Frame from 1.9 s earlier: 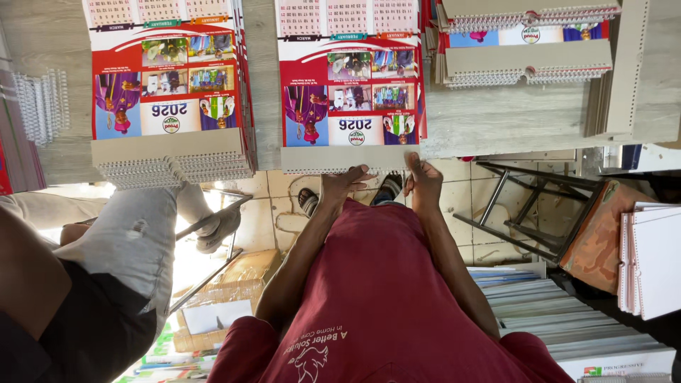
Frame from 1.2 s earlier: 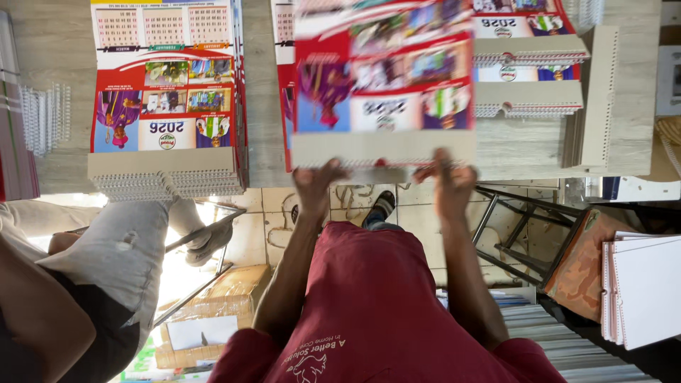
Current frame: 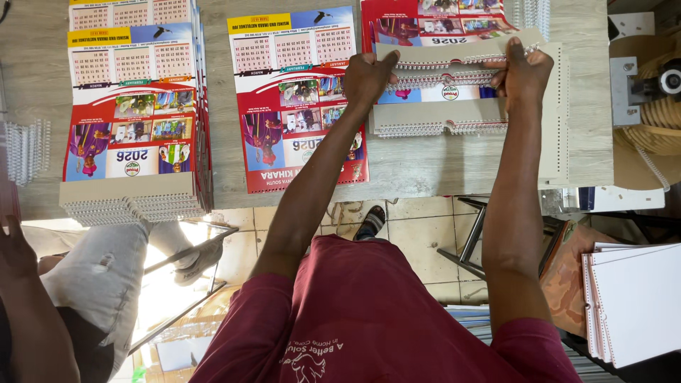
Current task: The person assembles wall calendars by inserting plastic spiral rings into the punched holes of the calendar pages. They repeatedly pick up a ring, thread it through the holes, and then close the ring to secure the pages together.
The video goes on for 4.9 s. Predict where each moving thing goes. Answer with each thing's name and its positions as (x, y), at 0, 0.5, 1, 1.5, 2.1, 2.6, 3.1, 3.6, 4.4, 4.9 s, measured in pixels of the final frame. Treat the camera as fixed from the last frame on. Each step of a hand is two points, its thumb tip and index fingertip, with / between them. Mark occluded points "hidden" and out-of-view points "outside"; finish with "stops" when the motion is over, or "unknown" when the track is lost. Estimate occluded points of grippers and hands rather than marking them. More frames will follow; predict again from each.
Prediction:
spiral-bound 2026 calendar: (447, 30) (441, 38) (434, 60) stops
set of 2026 calendar pages: (298, 100) (298, 100) (298, 100) (291, 107) (282, 112) (279, 111) (281, 109) (281, 107) (294, 106) (299, 108)
left hand: (396, 52)/(388, 77) (388, 64)/(373, 85) (349, 120)/(339, 133) (344, 154)/(336, 160) (345, 144)/(337, 138) (343, 141)/(341, 142) (340, 139)/(337, 143) (335, 143)/(332, 146) (285, 129)/(271, 130) (288, 131)/(272, 126)
right hand: (514, 38)/(514, 59) (493, 47)/(499, 75) (390, 170)/(390, 170) (353, 178)/(362, 190) (341, 187)/(349, 194) (340, 186)/(351, 193) (356, 175)/(369, 196) (353, 165)/(360, 151) (322, 204)/(324, 166) (283, 215)/(282, 192)

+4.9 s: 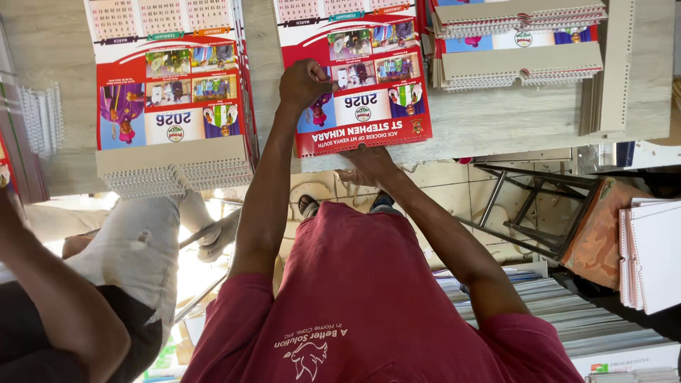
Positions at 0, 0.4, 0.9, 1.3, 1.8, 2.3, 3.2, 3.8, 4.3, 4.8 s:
set of 2026 calendar pages: (353, 59) (350, 54) (348, 52) (347, 64) (350, 71) (351, 75) (352, 73) (347, 73) (352, 76) (353, 79)
punched grey cardboard strip: (618, 64) (618, 64) (618, 64) (618, 64) (618, 64) (623, 57) (668, 67) outside (384, 151) (365, 155)
left hand: (338, 86)/(321, 81) (336, 85)/(320, 80) (329, 80)/(312, 85) (311, 151)/(314, 161) (319, 165)/(322, 169) (320, 166)/(321, 170) (320, 167)/(323, 168) (318, 165)/(321, 168) (317, 161)/(320, 168) (306, 167)/(312, 171)
right hand: (336, 176)/(332, 153) (317, 183)/(310, 149) (350, 137)/(347, 143) (353, 160)/(349, 169) (626, 120)/(629, 111) (610, 135)/(631, 117) (619, 126)/(639, 132) outside (425, 165)/(425, 135) (410, 167)/(405, 136)

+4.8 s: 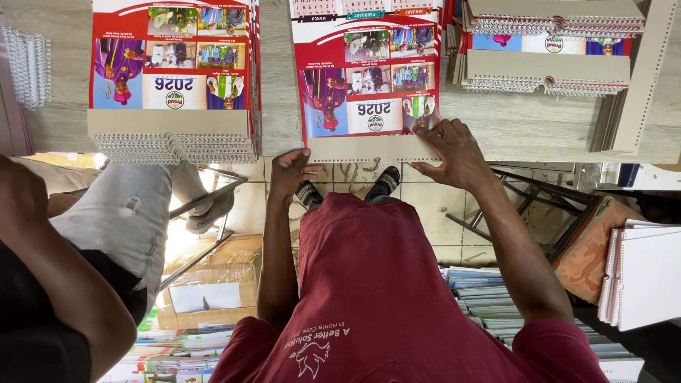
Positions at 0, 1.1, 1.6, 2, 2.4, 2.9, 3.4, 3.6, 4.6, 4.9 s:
set of 2026 calendar pages: (369, 64) (354, 59) (360, 61) (360, 62) (360, 64) (364, 65) (363, 70) (362, 69) (369, 74) (369, 71)
punched grey cardboard strip: (372, 148) (362, 158) (369, 155) (370, 155) (369, 156) (371, 156) (371, 156) (370, 156) (378, 147) (377, 144)
bunch of white spiral rings: hidden outside outside outside outside (518, 136) (499, 126) stops
white spiral ring: hidden hidden hidden hidden hidden hidden (547, 133) (544, 124) (343, 166) (342, 167)
left hand: (308, 151)/(313, 156) (295, 163)/(297, 159) (307, 157)/(308, 158) (307, 157)/(307, 158) (307, 157)/(307, 160) (305, 156)/(311, 159) (305, 157)/(311, 160) (304, 157)/(310, 159) (315, 157)/(323, 160) (329, 163)/(328, 158)
right hand: (416, 165)/(415, 131) outside outside outside outside (530, 138)/(517, 132) (563, 141)/(569, 134) (543, 124)/(556, 125) (332, 171)/(332, 169) (329, 167)/(343, 170)

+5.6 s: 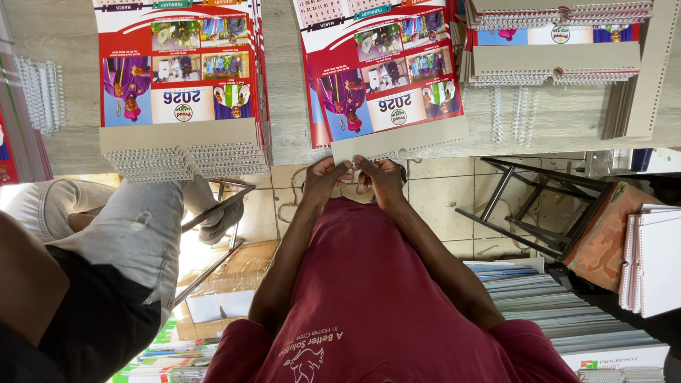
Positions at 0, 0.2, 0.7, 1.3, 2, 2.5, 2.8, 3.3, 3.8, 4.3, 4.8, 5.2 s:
set of 2026 calendar pages: (381, 64) (379, 65) (380, 66) (378, 69) (377, 68) (366, 68) (369, 70) (365, 74) (367, 76) (366, 70) stops
punched grey cardboard strip: (399, 139) (397, 141) (395, 137) (394, 138) (391, 136) (369, 146) (368, 151) (367, 151) (370, 150) (370, 147) (367, 146) (364, 146)
white spiral ring: (364, 161) (364, 162) (361, 160) (360, 160) (357, 157) (332, 159) (332, 162) (331, 164) (334, 163) (334, 160) stops
white spiral ring: hidden hidden hidden hidden hidden (461, 114) (458, 113) (411, 166) (401, 167) (409, 158) (406, 157) (402, 156)
left hand: (349, 162)/(348, 160) (348, 164)/(347, 166) (345, 163)/(346, 165) (342, 165)/(341, 166) (342, 154)/(339, 159) (356, 151)/(361, 160) (363, 155)/(359, 169) (373, 157)/(373, 163) (381, 160)/(377, 163) stops
right hand: (358, 157)/(369, 164) (374, 154)/(379, 164) (378, 155)/(384, 163) (383, 158)/(388, 160) (382, 144)/(380, 160) (429, 140)/(421, 150) (457, 118)/(465, 124) (397, 166)/(398, 166) (391, 159)/(395, 157) (397, 155)/(404, 160) (426, 147)/(425, 157) (429, 143)/(419, 157)

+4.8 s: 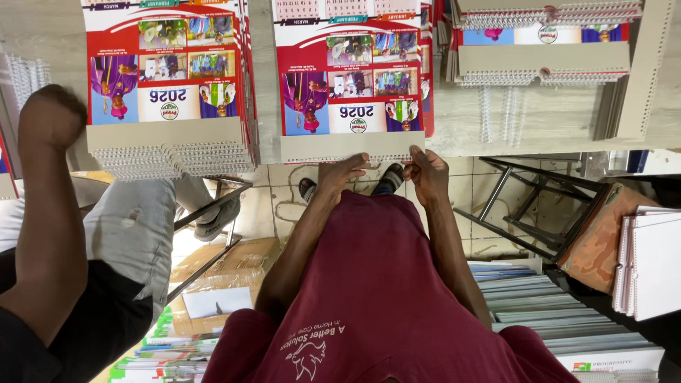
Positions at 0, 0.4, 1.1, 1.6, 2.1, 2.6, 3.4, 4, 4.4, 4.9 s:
set of 2026 calendar pages: (349, 68) (347, 69) (349, 74) (330, 81) outside outside outside outside stops
set of 2026 calendar pages: (428, 74) (428, 74) (428, 74) (428, 74) (428, 74) (428, 74) (428, 74) (368, 66) (358, 65) (363, 69)
punched grey cardboard strip: (353, 147) (350, 147) (356, 147) (339, 159) (528, 7) outside (533, 14) (542, 10) stops
white spiral ring: (317, 160) (314, 160) (321, 162) (304, 180) (471, 26) (506, 2) (495, 24) stops
white spiral ring: (392, 157) (388, 157) (393, 157) (379, 168) (576, 35) (595, 8) (577, 20) (593, 19) stops
left hand: (368, 157)/(364, 160) (369, 159)/(364, 160) (331, 157)/(313, 172) (305, 170)/(304, 184) (455, 11)/(443, 29) outside/(483, 1) (487, 1)/(441, 29) (411, 106)/(399, 123) (418, 95)/(407, 85) (419, 91)/(408, 85)
right hand: (412, 148)/(411, 158) (415, 144)/(405, 158) (402, 147)/(399, 173) (391, 158)/(388, 178) (610, 16)/(601, 36) outside/(634, 3) outside/(640, 0) (426, 138)/(433, 147) (413, 145)/(416, 145) (411, 146)/(416, 148)

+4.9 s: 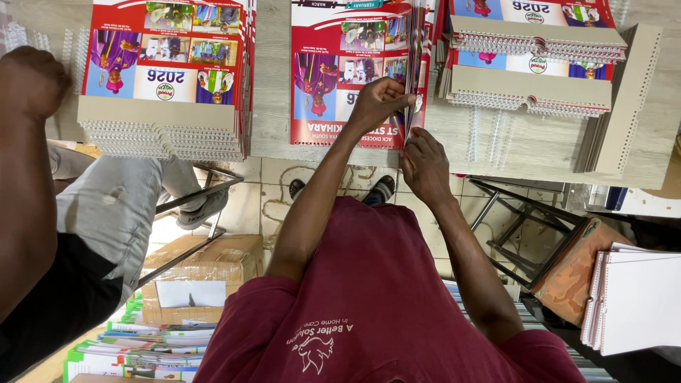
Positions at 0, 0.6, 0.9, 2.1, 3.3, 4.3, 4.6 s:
set of 2026 calendar pages: (354, 59) (347, 57) (349, 54) (328, 43) (368, 69) (361, 71) (355, 81)
punched grey cardboard strip: (629, 100) (629, 100) (629, 100) (629, 100) (623, 102) outside (381, 160)
left hand: (413, 98)/(404, 92) (396, 95)/(393, 100) (401, 95)/(396, 101) (314, 63)/(296, 81) (306, 156)/(306, 160) (307, 158)/(303, 169) (250, 133)/(264, 134)
right hand: (399, 151)/(405, 154) (412, 149)/(420, 157) (387, 170)/(404, 122) (316, 163)/(336, 127) (618, 160)/(627, 162) outside/(671, 157) (423, 181)/(432, 151)

